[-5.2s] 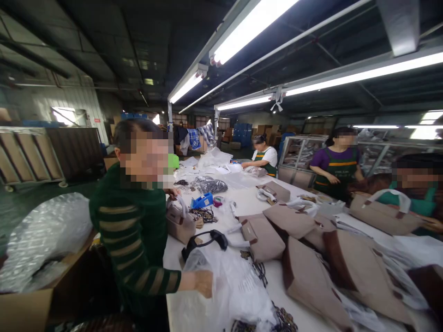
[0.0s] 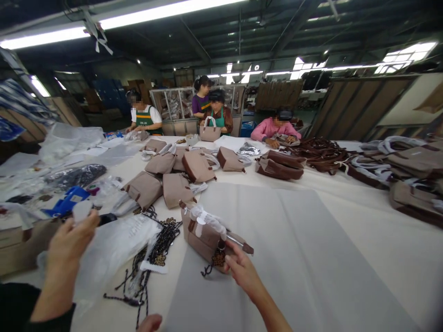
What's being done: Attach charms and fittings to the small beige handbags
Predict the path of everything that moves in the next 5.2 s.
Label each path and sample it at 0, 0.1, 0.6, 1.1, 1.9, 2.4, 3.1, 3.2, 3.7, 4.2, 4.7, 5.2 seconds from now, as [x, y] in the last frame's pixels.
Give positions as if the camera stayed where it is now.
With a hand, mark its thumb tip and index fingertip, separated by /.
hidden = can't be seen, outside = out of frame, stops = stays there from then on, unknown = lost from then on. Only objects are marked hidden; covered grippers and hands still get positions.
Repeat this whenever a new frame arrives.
beige handbag with round white tag: [210, 238] [210, 238] [211, 239] [211, 239] [211, 239] [213, 235] [213, 234] [213, 235] [214, 234] [220, 228] stops
leopard charm with braided cord: [217, 260] [217, 261] [219, 257] [218, 256] [218, 256] [220, 251] [219, 254] [219, 254] [217, 255] [228, 251] [231, 251] [231, 248]
left hand: [152, 272]/[159, 268] [162, 290]/[169, 291] [209, 260]/[213, 265] [216, 273]/[218, 287] [226, 283]/[226, 288] [221, 255]/[219, 247] [218, 257]/[220, 252] [218, 257]/[220, 253] [218, 259]/[220, 247] [227, 244]/[228, 247] [230, 244]/[227, 246] [227, 239]/[226, 244]
right hand: [226, 255]/[225, 241] [225, 255]/[224, 241] [254, 266]/[248, 260] [248, 269]/[244, 266] [228, 293]/[224, 295] [235, 261]/[232, 267] [231, 257]/[229, 263] [230, 257]/[228, 263] [226, 253]/[224, 257] [233, 245]/[233, 251] [235, 247]/[234, 251] [238, 248]/[234, 250]

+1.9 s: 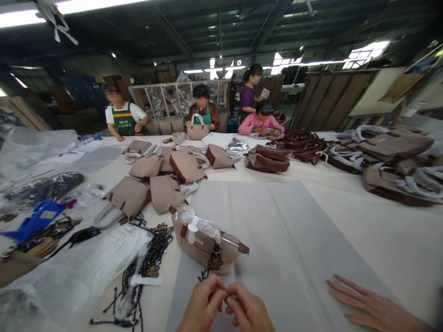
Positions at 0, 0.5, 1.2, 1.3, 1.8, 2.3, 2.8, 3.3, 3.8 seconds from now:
beige handbag with round white tag: [205, 243] [207, 240] [207, 239] [207, 239] [207, 238] [213, 231] stops
leopard charm with braided cord: [214, 261] [216, 256] [215, 259] [215, 258] [213, 260] [223, 255] [226, 254] [226, 251] [227, 248]
left hand: [223, 291]/[224, 296] [217, 260]/[213, 251] [214, 262]/[215, 256] [214, 263]/[215, 257] [214, 265]/[215, 252] [222, 247]/[223, 250] [225, 247]/[222, 250] [221, 242]/[221, 248] [224, 242]/[225, 251]
right hand: [227, 301]/[222, 303] [231, 265]/[229, 271] [227, 261]/[225, 267] [225, 260]/[224, 267] [222, 257]/[220, 261] [228, 248]/[228, 254] [230, 250]/[229, 254] [233, 250]/[229, 253] [234, 250]/[227, 245]

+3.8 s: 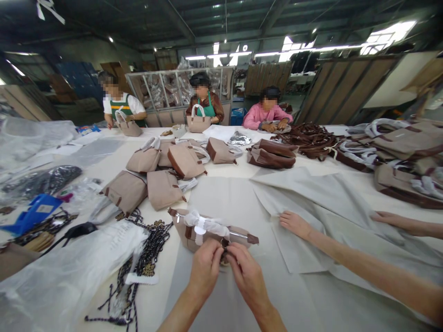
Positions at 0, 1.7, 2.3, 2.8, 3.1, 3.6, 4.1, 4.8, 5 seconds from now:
beige handbag with round white tag: [210, 234] [209, 241] [207, 245] [206, 243] [204, 242] [208, 243] [209, 241] [211, 238] [210, 237]
leopard charm with braided cord: [224, 255] [223, 268] [222, 273] [221, 273] [220, 270] [222, 262] [222, 264] [225, 265] [226, 263]
left hand: [220, 248]/[222, 258] [226, 251]/[223, 250] [226, 256]/[222, 257] [222, 256]/[220, 255] [220, 249]/[218, 254] [200, 245]/[202, 248] [220, 252]/[218, 258] [224, 246]/[225, 243] [225, 245]/[227, 246]
right hand: [231, 256]/[225, 251] [231, 257]/[227, 261] [233, 259]/[228, 261] [229, 258]/[223, 258] [227, 258]/[222, 261] [238, 255]/[234, 253] [231, 258]/[226, 258] [234, 254]/[233, 260] [239, 246]/[237, 251]

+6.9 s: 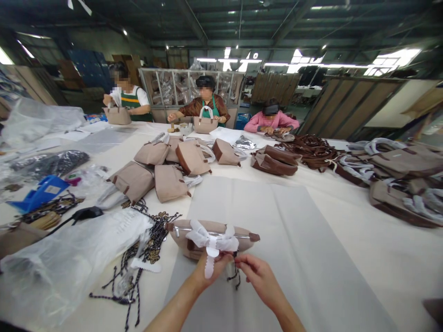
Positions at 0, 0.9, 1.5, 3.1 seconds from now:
right hand: [240, 264]/[234, 264] [242, 257]/[240, 261] [239, 254]/[236, 258] [242, 254]/[238, 256]

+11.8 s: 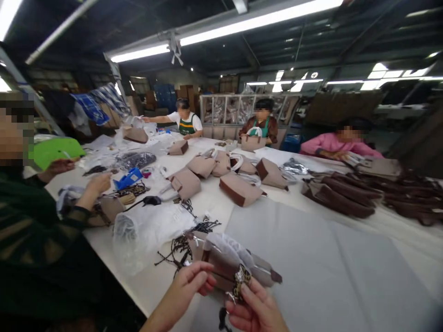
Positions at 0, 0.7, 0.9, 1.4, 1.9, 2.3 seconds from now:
leopard charm with silver ring: [237, 290] [264, 305] [261, 303] [255, 318] [255, 319] [255, 324]
left hand: [212, 277]/[218, 274] [255, 311]/[247, 318] [254, 309]/[245, 313] [258, 304]/[250, 312] [256, 306]/[248, 316] [253, 306]/[246, 312]
right hand: [237, 284]/[231, 279] [267, 302]/[259, 298] [270, 302]/[266, 289] [257, 319]/[253, 304] [259, 321]/[252, 301] [259, 312]/[246, 322]

